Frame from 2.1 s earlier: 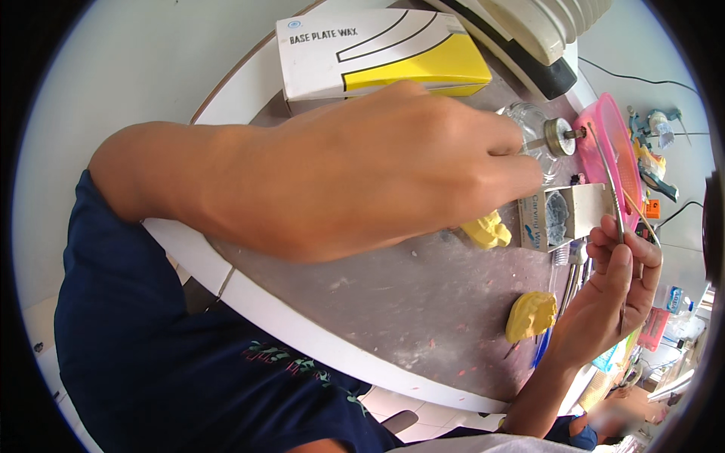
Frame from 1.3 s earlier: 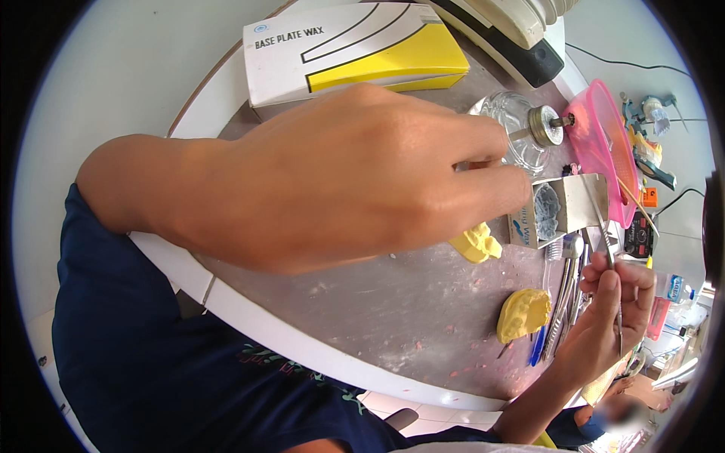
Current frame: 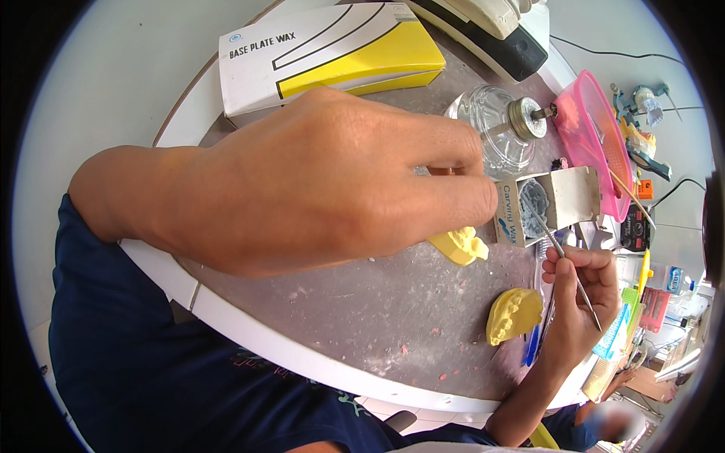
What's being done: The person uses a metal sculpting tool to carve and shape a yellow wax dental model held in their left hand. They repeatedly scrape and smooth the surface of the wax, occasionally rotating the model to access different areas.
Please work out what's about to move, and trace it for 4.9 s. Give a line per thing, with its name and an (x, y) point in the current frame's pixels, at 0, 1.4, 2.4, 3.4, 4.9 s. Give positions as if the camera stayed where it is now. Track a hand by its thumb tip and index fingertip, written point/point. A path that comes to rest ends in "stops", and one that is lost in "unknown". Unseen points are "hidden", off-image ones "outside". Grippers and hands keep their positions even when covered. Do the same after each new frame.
metal sculpting tool: (561, 254) (520, 293) (515, 293) (606, 260) (514, 294)
yellow dental model with blue-gray wax teeth: (458, 247) (444, 217) stops
left hand: (386, 223)/(449, 203) (410, 200)/(449, 174) (413, 201)/(449, 171) (407, 197)/(453, 168) (423, 194)/(460, 177)
right hand: (562, 257)/(569, 258) (518, 309)/(530, 306) (509, 312)/(524, 305) (607, 292)/(614, 276) (511, 317)/(530, 311)

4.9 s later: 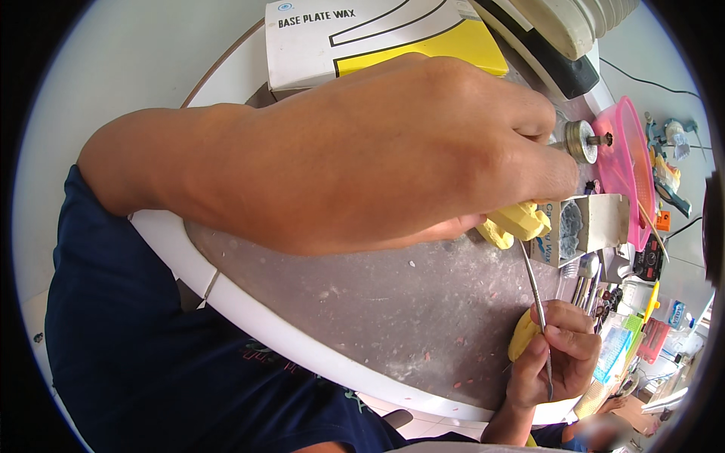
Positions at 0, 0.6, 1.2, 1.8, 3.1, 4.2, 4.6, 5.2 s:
metal sculpting tool: (539, 311) (536, 310) (534, 311) (534, 311) (532, 312) (531, 310) (532, 310) (630, 274)
yellow dental model with blue-gray wax teeth: (495, 233) (495, 232) (495, 234) (496, 234) (496, 232) (496, 233) (496, 233) (501, 261)
left hand: (472, 202)/(516, 193) (475, 203)/(519, 193) (477, 202)/(520, 194) (472, 204)/(518, 195) (472, 203)/(519, 190) (470, 202)/(512, 188) (471, 201)/(513, 190) (445, 214)/(506, 209)
right hand: (533, 333)/(551, 330) (532, 333)/(549, 330) (528, 332)/(546, 328) (527, 332)/(544, 326) (527, 334)/(544, 330) (522, 330)/(542, 324) (524, 328)/(545, 321) (625, 309)/(633, 297)

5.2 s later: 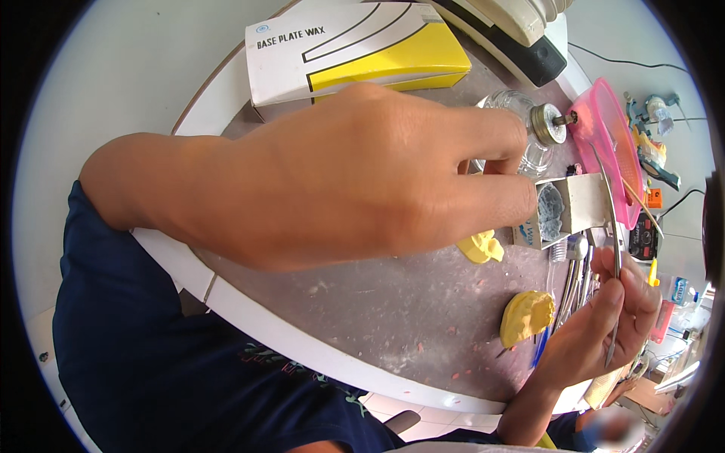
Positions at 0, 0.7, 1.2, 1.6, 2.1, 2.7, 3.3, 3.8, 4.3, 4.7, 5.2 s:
metal sculpting tool: (616, 249) (543, 297) (518, 310) (517, 310) (514, 312) (518, 310) (513, 316) (521, 312) (517, 311) (522, 299) (514, 300)
yellow dental model with blue-gray wax teeth: (478, 248) (491, 269) hidden hidden hidden hidden hidden hidden hidden hidden (469, 222)
yellow opposing dental model with flat base: hidden hidden (480, 201) (476, 200) (474, 202) (472, 201) (470, 211) (471, 211) (467, 203) (494, 227) (489, 203)
left hand: (421, 209)/(476, 198) (445, 215)/(457, 202) (443, 218)/(459, 205) (488, 218)/(503, 206) (481, 219)/(493, 206) (480, 223)/(499, 204) (458, 237)/(477, 213) (456, 232)/(473, 212) (472, 222)/(490, 206) (454, 202)/(494, 186) (449, 196)/(492, 171)
right hand: (616, 285)/(623, 272) (534, 327)/(554, 317) (509, 324)/(527, 322) (505, 325)/(525, 322) (502, 322)/(521, 324) (506, 321)/(526, 323) (503, 320)/(522, 326) (506, 322)/(528, 324) (505, 322)/(526, 326) (517, 330)/(533, 320) (504, 321)/(527, 317)

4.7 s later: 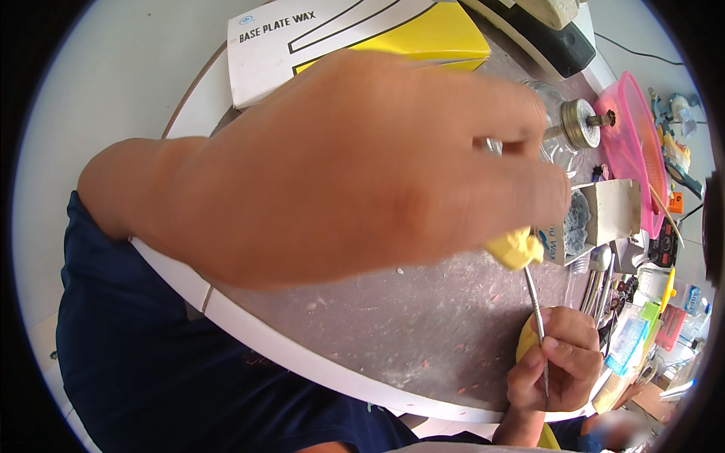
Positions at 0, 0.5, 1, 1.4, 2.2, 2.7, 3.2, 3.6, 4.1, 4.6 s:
metal sculpting tool: (538, 317) (530, 317) (528, 315) (587, 323) (658, 238) (659, 227) (598, 299) (574, 308) (543, 314) (536, 308)
yellow dental model with blue-gray wax teeth: hidden (486, 234) (485, 233) (485, 239) (485, 238) (486, 246) (476, 211) stops
yellow opposing dental model with flat base: (515, 246) (510, 214) (509, 214) (508, 220) (514, 212) (531, 217) (519, 222) (511, 180) (517, 187) hidden
left hand: (470, 213)/(517, 198) (465, 204)/(517, 178) (474, 206)/(519, 177) (463, 200)/(515, 181) (455, 224)/(530, 184) (475, 236)/(545, 175) (489, 200)/(539, 198) (490, 173)/(528, 168) (497, 175)/(533, 169) unknown
right hand: (530, 350)/(548, 340) (518, 338)/(542, 337) (517, 340)/(540, 341) (577, 373)/(595, 353) (666, 272)/(666, 250) (663, 278)/(666, 248) (586, 359)/(605, 332) (562, 356)/(583, 335) (539, 340)/(559, 335) (532, 334)/(552, 330)

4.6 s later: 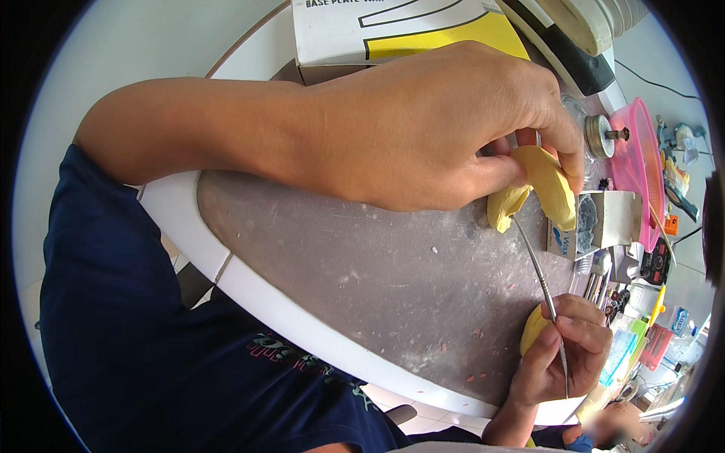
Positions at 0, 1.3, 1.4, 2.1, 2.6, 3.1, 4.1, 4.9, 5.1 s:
metal sculpting tool: (549, 300) (553, 296) (551, 298) (563, 304) (629, 301) (658, 240) (621, 282) (598, 274) (597, 273)
yellow dental model with blue-gray wax teeth: (505, 205) (505, 205) (505, 205) (505, 205) (515, 173) (514, 169) (512, 207) (498, 204) (499, 201)
right hand: (544, 324)/(563, 321) (550, 318)/(568, 317) (548, 319)/(566, 317) (557, 327)/(576, 324) (620, 347)/(634, 317) (660, 257)/(664, 238) (624, 294)/(629, 282) (599, 277)/(602, 274) (596, 275)/(600, 272)

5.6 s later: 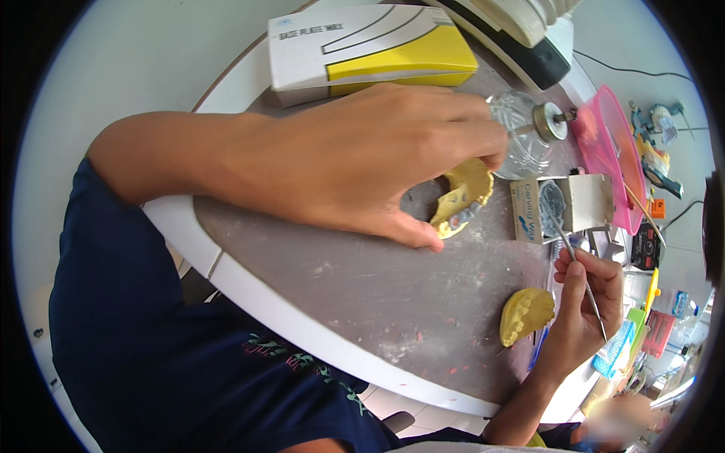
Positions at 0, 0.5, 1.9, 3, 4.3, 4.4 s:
metal sculpting tool: (575, 263) (633, 262) (521, 296) (533, 308) (615, 221) (620, 241)
left hand: (423, 223)/(485, 168) (452, 222)/(501, 153) (453, 217)/(507, 155) (456, 218)/(506, 153) (405, 233)/(471, 152) (406, 234)/(471, 152)
right hand: (576, 262)/(578, 260) (636, 275)/(638, 259) (521, 324)/(538, 317) (526, 336)/(546, 321) (617, 240)/(624, 225) (617, 254)/(626, 244)

